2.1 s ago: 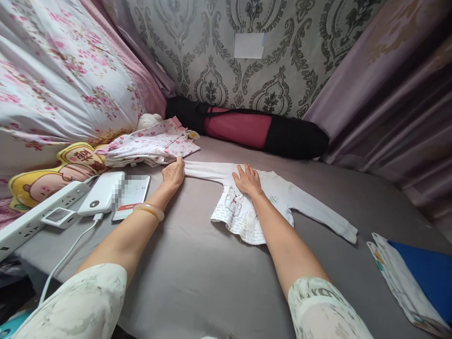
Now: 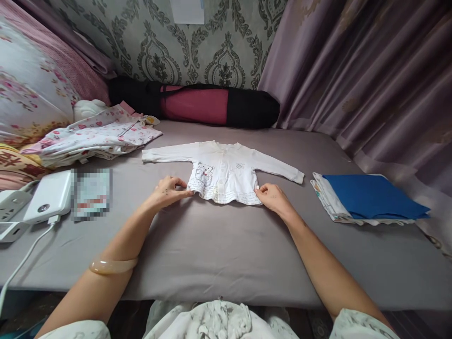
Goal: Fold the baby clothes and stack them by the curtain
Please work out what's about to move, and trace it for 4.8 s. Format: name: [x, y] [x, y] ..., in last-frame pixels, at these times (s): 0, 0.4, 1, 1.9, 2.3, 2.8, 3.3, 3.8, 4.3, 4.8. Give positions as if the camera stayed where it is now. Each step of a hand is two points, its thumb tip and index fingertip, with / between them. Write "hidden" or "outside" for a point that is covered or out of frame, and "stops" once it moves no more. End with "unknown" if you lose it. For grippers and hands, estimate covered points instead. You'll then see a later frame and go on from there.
right hand: [256, 191]/[259, 196] [257, 191]/[259, 194] [257, 190]/[260, 194] [256, 186]/[254, 187] [228, 175]/[231, 164] [225, 202]/[223, 185] [222, 205]/[219, 201] [228, 182]/[227, 189] [210, 174]/[213, 185] [190, 161]/[188, 157]

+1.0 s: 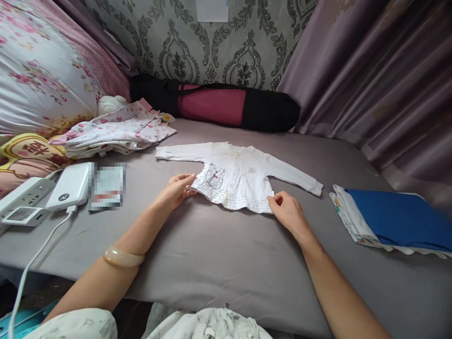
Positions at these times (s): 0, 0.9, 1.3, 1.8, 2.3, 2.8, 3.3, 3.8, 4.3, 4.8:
left hand: [199, 175]/[195, 177] [191, 190]/[197, 183] [189, 190]/[196, 183] [188, 189]/[195, 183] [220, 208]/[225, 198] [225, 202]/[227, 202] [195, 179]/[196, 178] [195, 184]/[191, 185] [189, 186]/[190, 190] [190, 186]/[189, 187]
right hand: [269, 198]/[272, 203] [269, 194]/[266, 195] [239, 180]/[243, 168] [234, 208]/[234, 190] [231, 211]/[229, 206] [240, 188]/[238, 195] [221, 178]/[224, 190] [202, 162]/[199, 158] [198, 156]/[199, 156] [207, 166]/[214, 157]

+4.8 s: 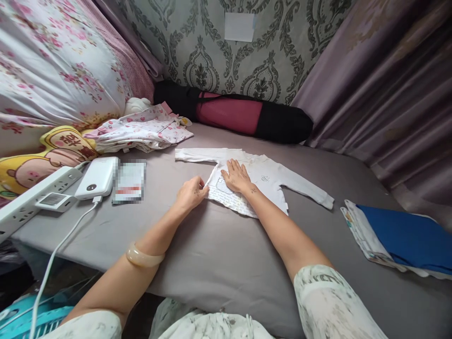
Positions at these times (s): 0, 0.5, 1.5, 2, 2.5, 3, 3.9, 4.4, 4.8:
left hand: [206, 188]/[204, 189] [203, 179]/[201, 183] [251, 194]/[253, 184] [248, 193]/[251, 184] [249, 193]/[251, 184] [250, 193]/[251, 184] [250, 193]/[252, 185] [263, 177]/[266, 175] [276, 178]/[278, 171]
right hand: [222, 170]/[228, 162] [206, 186]/[212, 173] [258, 188]/[260, 178] [258, 208]/[257, 192] [275, 246]/[260, 228] [329, 198]/[323, 195] [321, 165]/[319, 169] [331, 156]/[331, 157] [340, 167]/[335, 168]

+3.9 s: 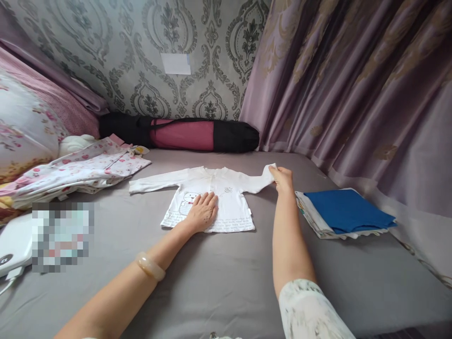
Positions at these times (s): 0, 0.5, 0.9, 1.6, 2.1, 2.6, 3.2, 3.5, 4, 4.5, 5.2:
left hand: [216, 208]/[217, 199] [225, 189]/[228, 185] [239, 185]/[240, 179] [244, 192]/[243, 174] [237, 184]/[237, 171] [203, 170]/[202, 175] [205, 175]/[202, 177] unknown
right hand: [268, 167]/[268, 170] [271, 158]/[271, 160] [281, 165]/[278, 167] [269, 162]/[268, 159] [247, 160]/[244, 158] [216, 163]/[212, 166] [222, 176]/[223, 171] [227, 179]/[236, 174] [227, 180]/[236, 174] [227, 180]/[237, 174] [224, 178]/[230, 170]

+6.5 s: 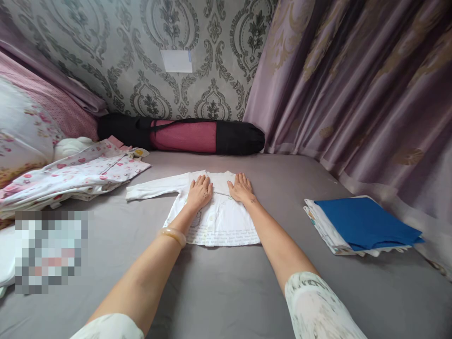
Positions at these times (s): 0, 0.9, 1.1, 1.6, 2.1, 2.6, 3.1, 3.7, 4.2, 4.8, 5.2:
left hand: [211, 185]/[210, 179] [203, 180]/[204, 173] [201, 179]/[203, 172] [193, 171]/[197, 169] [139, 186]/[124, 187] [134, 167]/[135, 166] [151, 153]/[151, 154] [206, 155]/[208, 159] [188, 187]/[194, 175] [197, 180]/[198, 174] [208, 183]/[207, 175]
right hand: [230, 181]/[238, 175] [209, 186]/[208, 178] [209, 185]/[208, 178] [199, 181]/[198, 177] [185, 181]/[187, 179] [179, 187]/[187, 179] [175, 188]/[186, 174] [225, 169]/[212, 173] [218, 173]/[216, 174] [225, 179]/[225, 172] [209, 187]/[208, 179]

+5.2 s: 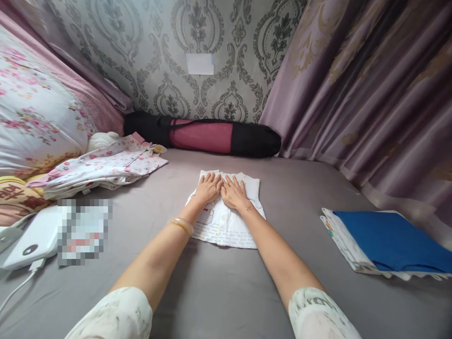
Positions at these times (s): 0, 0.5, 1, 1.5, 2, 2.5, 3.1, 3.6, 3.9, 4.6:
left hand: [221, 183]/[220, 175] [221, 183]/[218, 176] [219, 181]/[213, 175] [223, 179]/[214, 179] [223, 181]/[221, 174] [222, 180]/[219, 172] [224, 188]/[217, 177] [224, 196]/[224, 185] [217, 205]/[218, 190] [194, 236]/[196, 234]
right hand: [222, 188]/[221, 179] [223, 187]/[222, 179] [226, 185]/[230, 175] [232, 181]/[229, 180] [233, 184]/[238, 175] [234, 182]/[238, 174] [234, 190]/[233, 181] [226, 200]/[225, 188] [235, 210]/[233, 195] [266, 249]/[256, 246]

